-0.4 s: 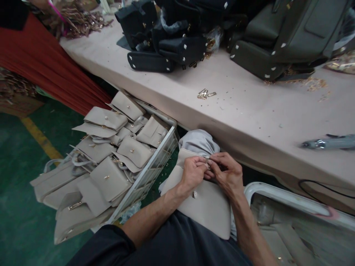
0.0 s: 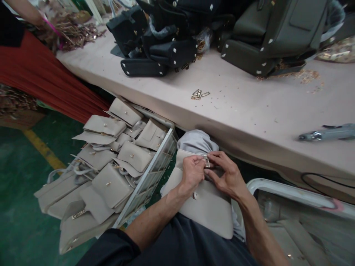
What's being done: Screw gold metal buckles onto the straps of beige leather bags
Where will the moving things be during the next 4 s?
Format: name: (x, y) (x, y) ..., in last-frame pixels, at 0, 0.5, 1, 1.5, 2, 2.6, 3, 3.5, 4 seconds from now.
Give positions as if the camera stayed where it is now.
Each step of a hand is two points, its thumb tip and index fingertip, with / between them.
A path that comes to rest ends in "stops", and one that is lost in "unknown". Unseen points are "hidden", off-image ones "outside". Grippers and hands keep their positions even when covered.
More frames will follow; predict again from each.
gold metal buckle: (206, 161) (206, 161) (207, 155) (211, 153) (212, 152) stops
left hand: (207, 160)/(207, 161) (209, 158)/(207, 163) (205, 154)/(203, 153) (211, 153)/(213, 151) (211, 152)/(213, 153) (213, 152)/(210, 150) (213, 152)/(210, 150) (216, 152)/(210, 151) (219, 152)/(216, 155)
right hand: (209, 166)/(206, 157) (212, 164)/(205, 162) (213, 153)/(213, 157) (215, 151)/(211, 152) (215, 144)/(213, 153) (213, 146)/(211, 147) stops

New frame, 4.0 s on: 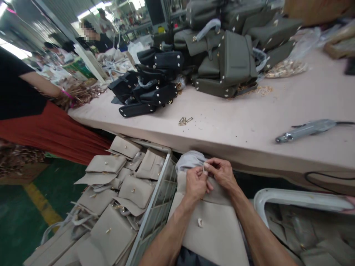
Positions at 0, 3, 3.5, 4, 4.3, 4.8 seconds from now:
beige leather bag: (211, 223) hidden hidden (201, 223) (208, 230) (207, 230)

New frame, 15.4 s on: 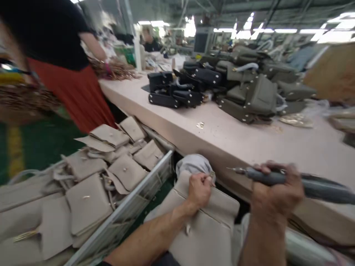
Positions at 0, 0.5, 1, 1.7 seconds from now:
beige leather bag: (200, 231) (204, 239) stops
gray corded electric screwdriver: (297, 184) (277, 189) (270, 186) (260, 178)
right hand: (294, 170)/(284, 174) (260, 170)/(257, 175) (254, 169)/(254, 174) (232, 165)/(237, 174)

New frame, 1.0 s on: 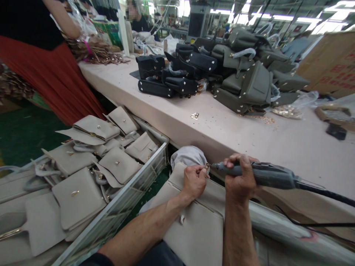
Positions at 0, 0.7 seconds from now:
gray corded electric screwdriver: (257, 173) (249, 166)
right hand: (243, 158)/(243, 162) (223, 155)/(227, 163)

